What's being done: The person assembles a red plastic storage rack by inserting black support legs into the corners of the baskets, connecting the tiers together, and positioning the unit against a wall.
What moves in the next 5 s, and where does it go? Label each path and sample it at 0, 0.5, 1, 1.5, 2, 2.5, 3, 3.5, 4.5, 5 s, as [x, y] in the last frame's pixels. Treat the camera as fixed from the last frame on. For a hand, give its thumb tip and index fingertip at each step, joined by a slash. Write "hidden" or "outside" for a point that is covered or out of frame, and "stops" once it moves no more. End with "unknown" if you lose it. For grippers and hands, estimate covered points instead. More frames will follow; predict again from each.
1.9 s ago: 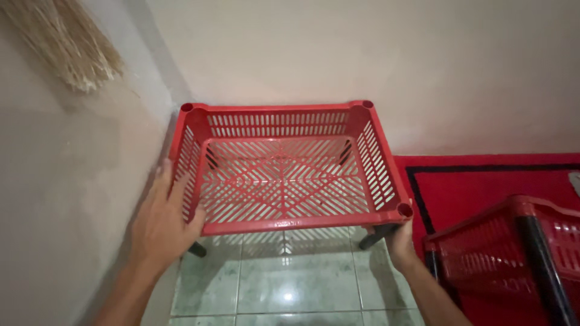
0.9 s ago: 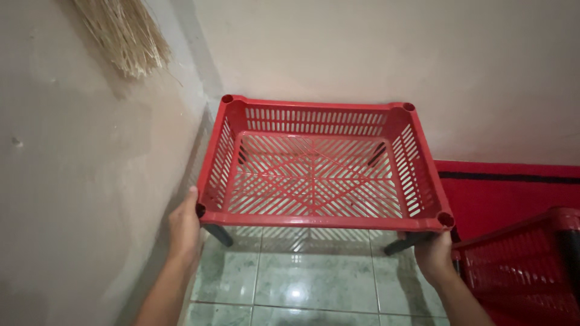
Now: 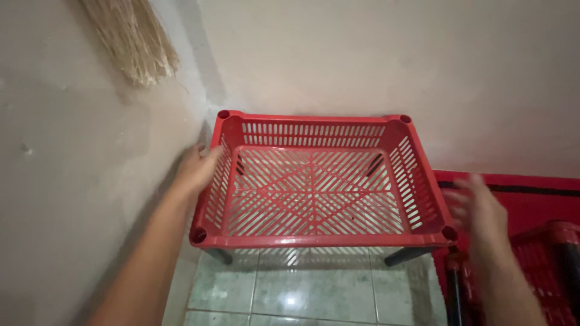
red plastic basket with legs: [314, 187] [325, 160] [338, 170] [338, 171] [342, 169] [340, 173] [338, 173] [372, 171] stops
two-tier red basket rack: [539, 279] [539, 279] [539, 279] [539, 279] [539, 279] [539, 279] [539, 279] [539, 279] [539, 279] [565, 262]
left hand: [219, 146]/[201, 144] [240, 95]/[255, 111] [255, 99]/[265, 112] [260, 122]/[233, 111] [265, 142]/[243, 118] [243, 254]/[246, 233] [256, 245]/[253, 236] [278, 249]/[268, 243] outside/[544, 302] [574, 324]/[549, 293]
right hand: [480, 178]/[454, 183] [427, 164]/[433, 130] [447, 174]/[453, 140] [442, 173]/[462, 137] [436, 180]/[460, 142] [439, 187]/[455, 155] [441, 186]/[453, 157] [403, 193]/[424, 180] outside outside

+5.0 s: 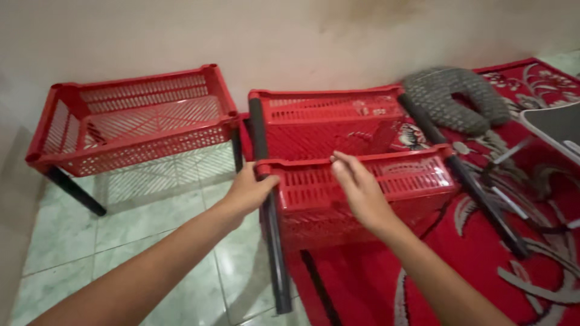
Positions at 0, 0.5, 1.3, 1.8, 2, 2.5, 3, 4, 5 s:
two-tier red basket rack: [349, 165] [343, 173] [355, 176] [334, 187] [331, 202] stops
left hand: [276, 175]/[272, 167] [272, 177]/[266, 178] [288, 199]/[278, 186] [260, 169]/[252, 178] [323, 109]/[334, 110] unknown
right hand: [342, 164]/[337, 152] [365, 174]/[377, 156] [434, 165]/[468, 158] [432, 187]/[453, 178] outside/[549, 133] unknown

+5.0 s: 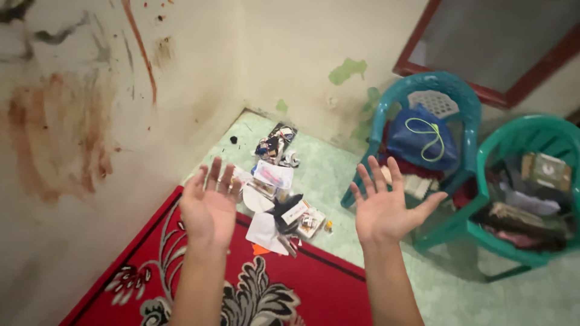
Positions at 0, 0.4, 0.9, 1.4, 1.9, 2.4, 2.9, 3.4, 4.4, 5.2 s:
left hand: [201, 173]/[205, 170] [224, 118]/[219, 115] [225, 98]/[223, 93] [207, 184]/[181, 177] outside unknown
right hand: [444, 193]/[386, 156] [383, 110]/[342, 101] [370, 76]/[321, 70] [338, 33]/[263, 57] outside unknown

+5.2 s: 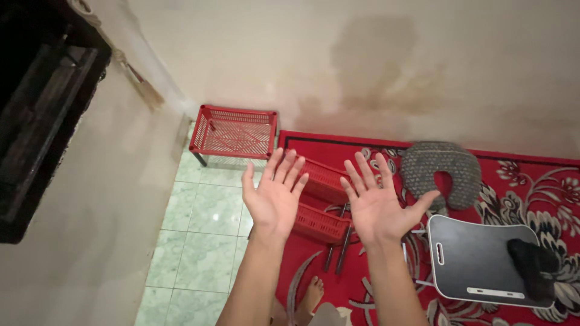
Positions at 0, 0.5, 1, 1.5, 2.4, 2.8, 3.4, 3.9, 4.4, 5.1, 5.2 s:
two-tier red basket rack: [317, 201] [317, 201] [317, 201] [317, 201] [317, 201] [317, 201] [308, 210] [308, 219] [307, 207] [300, 186] [293, 187]
black tube leg: [252, 227] [252, 227] [252, 227] [252, 227] [252, 227] [252, 227] [252, 227] [250, 242] [246, 230] [236, 223] [229, 226]
black tube leg: [343, 251] [343, 251] [343, 251] [343, 251] [343, 251] [343, 251] [343, 251] [345, 264] [349, 240] [348, 215] [342, 218]
left hand: [251, 165]/[281, 151] [261, 159]/[294, 146] [285, 148]/[322, 142] [294, 151]/[331, 145] [305, 152]/[328, 155] [306, 160]/[318, 168] [280, 200]/[269, 189] [271, 209]/[262, 211] [263, 200]/[256, 202] [246, 192]/[241, 193] [241, 194]/[236, 196]
right hand: [441, 191]/[375, 153] [469, 200]/[403, 157] [478, 198]/[411, 153] [483, 206]/[418, 159] [440, 188]/[392, 167] [387, 178]/[366, 182] [347, 224]/[355, 222] [352, 239]/[352, 236] [349, 211]/[357, 217] [345, 188]/[356, 195] [339, 190]/[347, 196]

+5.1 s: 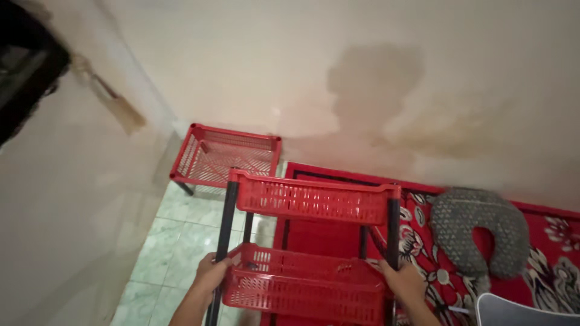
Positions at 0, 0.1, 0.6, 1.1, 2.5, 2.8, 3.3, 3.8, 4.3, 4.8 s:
two-tier red basket rack: [311, 245] [301, 247] [259, 270] [255, 240] [344, 287] [346, 288] [344, 291] [341, 277] stops
black tube leg: [214, 308] [202, 315] outside outside [259, 296] [265, 297] [267, 310] [262, 299] [219, 240] [221, 237]
black tube leg: [389, 312] [380, 318] outside outside outside outside outside outside [271, 229] [255, 224]
left hand: [233, 259]/[226, 257] [224, 263]/[218, 262] [166, 307]/[167, 303] [149, 284]/[148, 284] [276, 279]/[272, 273] [281, 275]/[274, 273] [275, 278]/[273, 285] [267, 285]/[265, 290] [229, 233]/[229, 236] [241, 229]/[240, 234]
right hand: [381, 260]/[395, 269] [372, 263]/[382, 270] [339, 274]/[350, 273] [350, 256]/[358, 256] outside outside outside [318, 325]/[318, 324] [271, 228]/[281, 240] [255, 228]/[263, 225]

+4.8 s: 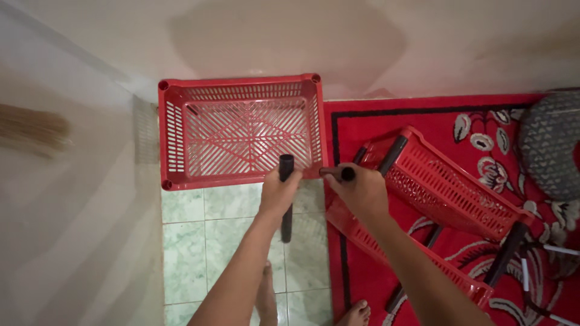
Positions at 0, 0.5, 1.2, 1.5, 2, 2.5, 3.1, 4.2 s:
black tube leg: [286, 197] [299, 186] [225, 179] [127, 177] [62, 198] [57, 208] [57, 202] [81, 184]
left hand: [299, 172]/[298, 179] [311, 173]/[314, 166] [232, 173]/[229, 156] [128, 178]/[128, 154] [135, 209]/[120, 182] [91, 215]/[91, 196] [26, 208]/[45, 197] [57, 186]/[81, 177]
right hand: [329, 174]/[338, 167] [323, 177]/[330, 174] [224, 203]/[217, 167] [126, 190]/[125, 173] [63, 206]/[64, 195] [58, 220]/[63, 205] [70, 211]/[64, 195] [81, 204]/[81, 171]

